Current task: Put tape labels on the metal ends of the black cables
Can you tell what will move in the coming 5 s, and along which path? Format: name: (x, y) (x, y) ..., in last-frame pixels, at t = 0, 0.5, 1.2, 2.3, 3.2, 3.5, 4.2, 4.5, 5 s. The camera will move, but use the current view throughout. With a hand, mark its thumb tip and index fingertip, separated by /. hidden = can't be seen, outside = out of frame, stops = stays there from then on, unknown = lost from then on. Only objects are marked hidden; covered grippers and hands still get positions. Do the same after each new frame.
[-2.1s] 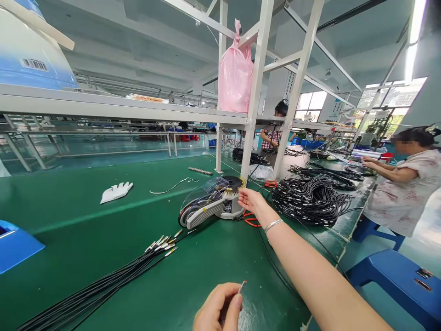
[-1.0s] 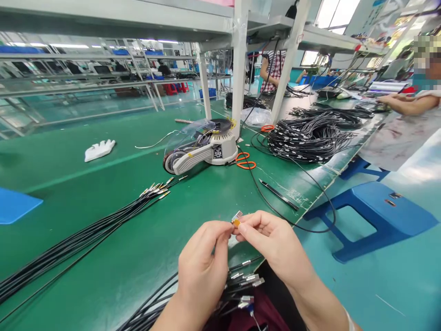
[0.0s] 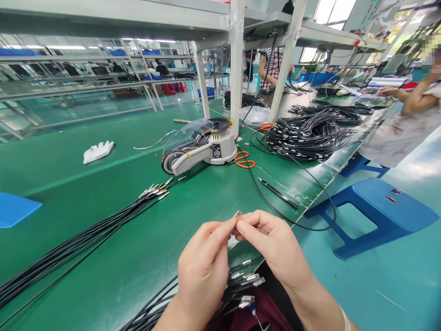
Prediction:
small yellow tape label: (237, 219) (233, 219) (232, 217) (233, 220) (240, 258) (235, 223) (259, 241) (260, 251) (268, 250)
black cable with metal end: (234, 221) (231, 220) (229, 220) (230, 223) (238, 266) (232, 229) (256, 243) (255, 254) (249, 260)
left hand: (223, 234)/(240, 224) (227, 228)/(235, 216) (227, 226)/(229, 230) (230, 224)/(234, 239) (239, 272)/(225, 294) (235, 230)/(235, 243) (256, 247)/(260, 261) (251, 248)/(258, 254) (236, 271)/(243, 281)
right hand: (239, 224)/(239, 232) (236, 222)/(234, 228) (235, 223)/(233, 230) (235, 224)/(235, 230) (237, 262)/(236, 259) (259, 210)/(242, 210) (265, 243)/(263, 245) (270, 247)/(270, 253) (274, 250)/(275, 254)

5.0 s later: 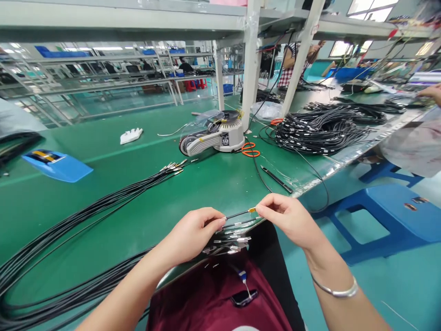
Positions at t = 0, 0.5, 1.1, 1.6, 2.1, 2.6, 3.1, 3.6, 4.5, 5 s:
bundle of black cables with metal ends: (48, 248) (48, 248) (48, 248) (48, 248) (48, 248) outside outside outside outside outside
black cable with metal end: (236, 215) (250, 216) hidden hidden hidden hidden hidden hidden hidden hidden
left hand: (225, 220)/(230, 229) (250, 215)/(251, 226) (256, 218)/(256, 232) (254, 221)/(253, 232) (232, 219)/(233, 205) (193, 246)/(199, 246) (171, 247)/(174, 244) (198, 211)/(198, 210) (198, 228)/(198, 227) (198, 254)/(201, 256)
right hand: (256, 209)/(257, 215) (259, 212)/(260, 217) (262, 216)/(261, 223) (260, 221)/(258, 225) (270, 212)/(268, 214) (283, 242)/(274, 236) (263, 223)/(260, 211) (229, 187)/(231, 177) (235, 182)/(237, 175) (251, 206)/(253, 203)

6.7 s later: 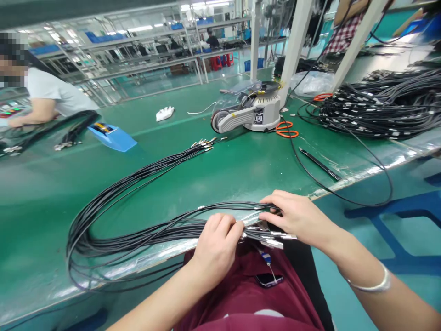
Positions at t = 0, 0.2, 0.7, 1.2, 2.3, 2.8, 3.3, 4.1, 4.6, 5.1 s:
bundle of black cables with metal ends: (86, 241) (71, 256) outside hidden outside hidden hidden hidden hidden hidden

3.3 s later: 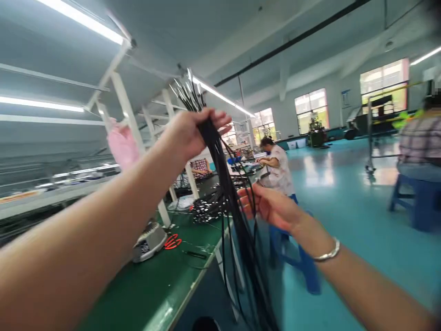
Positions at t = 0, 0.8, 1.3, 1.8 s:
bundle of black cables with metal ends: (243, 230) (231, 199) (211, 241) (208, 252)
left hand: (211, 112)/(214, 108) (228, 138)/(229, 141) (208, 198)/(208, 199) (190, 228)/(199, 222)
right hand: (253, 185)/(242, 195) (231, 233)/(230, 223) (231, 276)/(228, 260) (203, 268)/(201, 276)

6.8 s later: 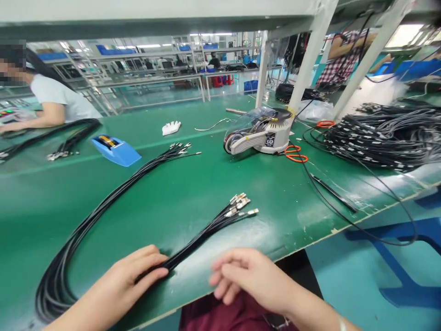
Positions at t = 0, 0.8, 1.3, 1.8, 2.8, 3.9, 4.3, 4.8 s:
bundle of black cables with metal ends: (59, 280) (73, 286) (91, 285) stops
left hand: (164, 265)/(168, 263) (218, 209)/(219, 197) (259, 227)/(263, 228) (268, 238)/(267, 238) (243, 230)/(246, 225) (252, 233)/(257, 241) (258, 249)/(259, 257) (229, 225)/(229, 226)
right hand: (219, 263)/(214, 265) (263, 223)/(258, 217) (270, 225)/(270, 227) (276, 234)/(279, 238) (286, 232)/(289, 247) (259, 229)/(262, 235) (263, 244)/(266, 252) (266, 222)/(260, 222)

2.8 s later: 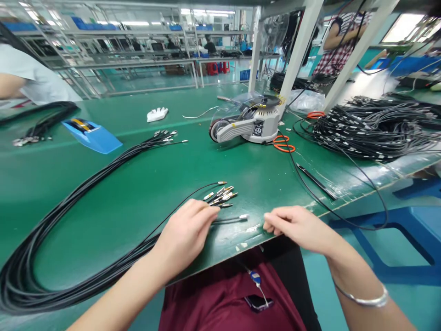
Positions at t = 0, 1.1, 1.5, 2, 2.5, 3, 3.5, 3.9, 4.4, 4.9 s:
left hand: (219, 218)/(224, 214) (228, 221)/(233, 229) (232, 236)/(234, 244) (209, 214)/(210, 216) (215, 220)/(221, 221) (227, 224)/(230, 231) (230, 227)/(232, 235) (229, 247)/(232, 251) (212, 213)/(213, 216) (239, 217)/(241, 222)
right hand: (263, 220)/(266, 235) (235, 217)/(238, 223) (239, 232)/(242, 239) (244, 210)/(239, 211) (234, 216)/(232, 217) (239, 220)/(237, 226) (239, 226)/(238, 233) (246, 257)/(246, 265) (238, 198)/(235, 196) (246, 216)/(247, 216)

